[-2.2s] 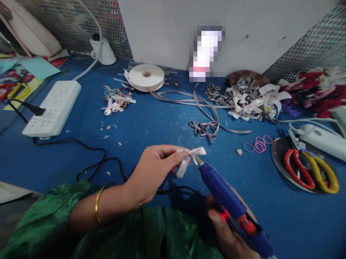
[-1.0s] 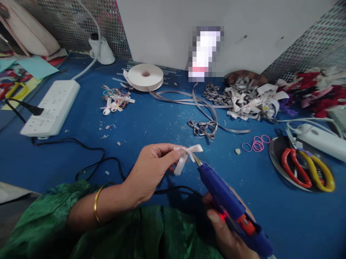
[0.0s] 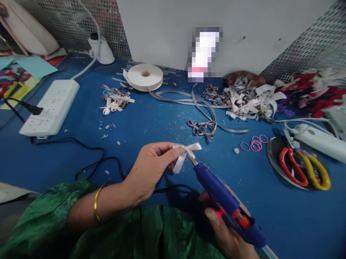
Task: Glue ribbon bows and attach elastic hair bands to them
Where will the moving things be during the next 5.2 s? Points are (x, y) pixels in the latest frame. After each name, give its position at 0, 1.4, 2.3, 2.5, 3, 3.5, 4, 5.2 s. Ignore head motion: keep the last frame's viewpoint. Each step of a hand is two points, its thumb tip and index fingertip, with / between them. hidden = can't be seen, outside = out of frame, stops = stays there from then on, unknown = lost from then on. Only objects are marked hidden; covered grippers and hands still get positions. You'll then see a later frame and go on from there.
blue hot glue gun: (227, 201) (212, 177) stops
white ribbon bow: (185, 150) (208, 150) (192, 149) (194, 152) (195, 153) (195, 154) (197, 158) (199, 163)
pinkish-purple elastic hair band: (244, 146) (244, 146) (245, 132) (240, 137) (205, 157) (200, 162) (200, 164) (201, 170)
left hand: (187, 147)/(189, 152) (213, 149)/(211, 149) (196, 149)/(194, 153) (197, 150)/(198, 153) (198, 151)/(200, 153) (198, 151)/(201, 153) (201, 155)/(204, 158) (204, 166)/(202, 164)
right hand: (205, 211)/(203, 200) (264, 149)/(259, 148) (248, 136)/(246, 131) (245, 143)/(241, 141) (209, 157)/(208, 159) (208, 162)/(206, 168) (208, 159)/(206, 166) (208, 162)/(207, 170)

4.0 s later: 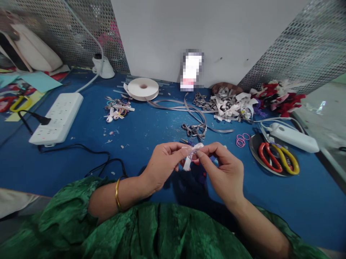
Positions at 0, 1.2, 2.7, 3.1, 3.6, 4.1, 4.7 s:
small off-white lump: (225, 147) (225, 147) (225, 147) (225, 147) (225, 147) (225, 147) (216, 149)
left hand: (194, 148)/(197, 151) (197, 157)/(196, 156) (195, 156)/(196, 159) (198, 157)/(198, 159) (198, 157)/(197, 159) (196, 150)/(195, 152) (197, 151)/(196, 154)
right hand: (200, 152)/(199, 157) (200, 153)/(200, 160) (200, 152)/(202, 159) (200, 152)/(201, 145) (198, 152)/(200, 148) (232, 143)/(230, 145) (220, 146)/(219, 143)

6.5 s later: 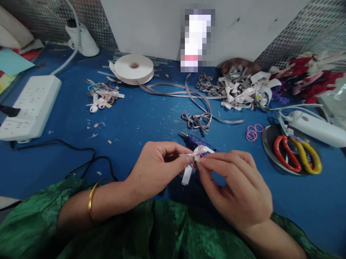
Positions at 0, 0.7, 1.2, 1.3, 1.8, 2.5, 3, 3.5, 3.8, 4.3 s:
small off-white lump: (197, 159) (202, 159) (197, 161) (199, 162) (197, 161) (200, 160) (199, 157) (213, 158) (198, 160) (206, 159)
right hand: (202, 165)/(200, 166) (205, 160)/(207, 162) (202, 164)/(201, 167) (203, 162)/(204, 165) (202, 166)/(201, 167) (203, 158)/(204, 159) (203, 163)/(200, 159) (215, 162)/(215, 159) (203, 164)/(201, 164) (209, 163)/(209, 164)

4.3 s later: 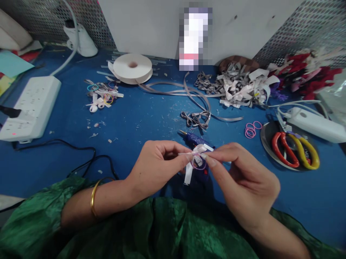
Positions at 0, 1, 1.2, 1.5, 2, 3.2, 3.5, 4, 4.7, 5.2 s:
small off-white lump: (204, 155) (197, 157) (209, 154) (198, 156) (205, 156) (207, 156) (203, 158) (202, 158) (199, 159) (197, 158)
right hand: (207, 159)/(207, 160) (202, 161)/(199, 162) (211, 156)/(211, 160) (204, 161)/(202, 161) (209, 158)/(208, 160) (210, 159)/(210, 161) (206, 162)/(206, 161) (208, 158)/(206, 161) (207, 161)/(203, 164) (204, 160)/(199, 163)

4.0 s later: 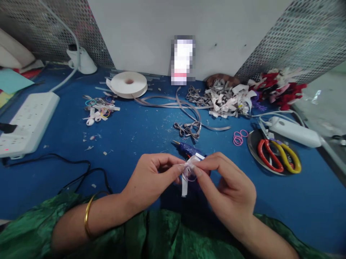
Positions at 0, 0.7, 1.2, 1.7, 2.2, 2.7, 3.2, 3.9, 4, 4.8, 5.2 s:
white ribbon bow: (188, 167) (187, 166) (186, 167) (188, 167) (187, 167) (184, 160) (186, 160) (186, 171) (186, 170) (184, 164) (181, 161)
pinkish-purple elastic hair band: (190, 174) (187, 172) (189, 172) (190, 171) (191, 171) (187, 165) (189, 166) (188, 175) (188, 176) (186, 167) (181, 167)
small off-white lump: (192, 167) (190, 168) (188, 167) (190, 171) (256, 145) hidden hidden (216, 144) stops
left hand: (188, 167)/(190, 169) (188, 165)/(189, 167) (188, 166)/(189, 169) (188, 165)/(191, 169) (190, 164)/(190, 169) (185, 158)/(186, 162) (186, 160)/(188, 161) (185, 167)/(187, 173) (184, 168)/(187, 173) (183, 161)/(185, 163) (181, 159)/(183, 161)
right hand: (198, 167)/(196, 170) (196, 170)/(193, 173) (194, 168)/(190, 171) (193, 173)/(190, 175) (254, 150)/(261, 149) (220, 139)/(219, 143) (203, 151)/(196, 145) (190, 165)/(188, 168) (190, 164)/(187, 168) (194, 162)/(192, 154) (186, 163)/(189, 167)

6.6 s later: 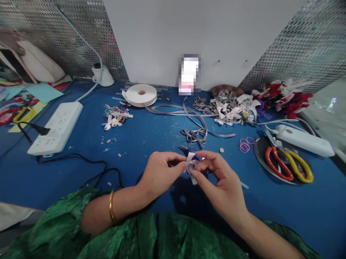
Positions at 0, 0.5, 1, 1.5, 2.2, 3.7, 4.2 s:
white ribbon bow: (191, 165) (192, 165) (193, 165) (193, 167) (193, 169) (195, 172) (194, 173)
pinkish-purple elastic hair band: (192, 168) (193, 167) (194, 169) (194, 171) (194, 174) (195, 175) (193, 177)
left hand: (189, 163)/(192, 163) (190, 164)/(192, 165) (188, 163)/(193, 163) (189, 165)/(194, 166) (193, 166)/(189, 169) (195, 169)/(192, 172) (195, 170)/(192, 174)
right hand: (193, 168)/(196, 154) (192, 172)/(196, 151) (205, 161)/(199, 152) (196, 165)/(193, 166) (192, 166)/(194, 173) (196, 164)/(195, 169) (197, 166)/(195, 171)

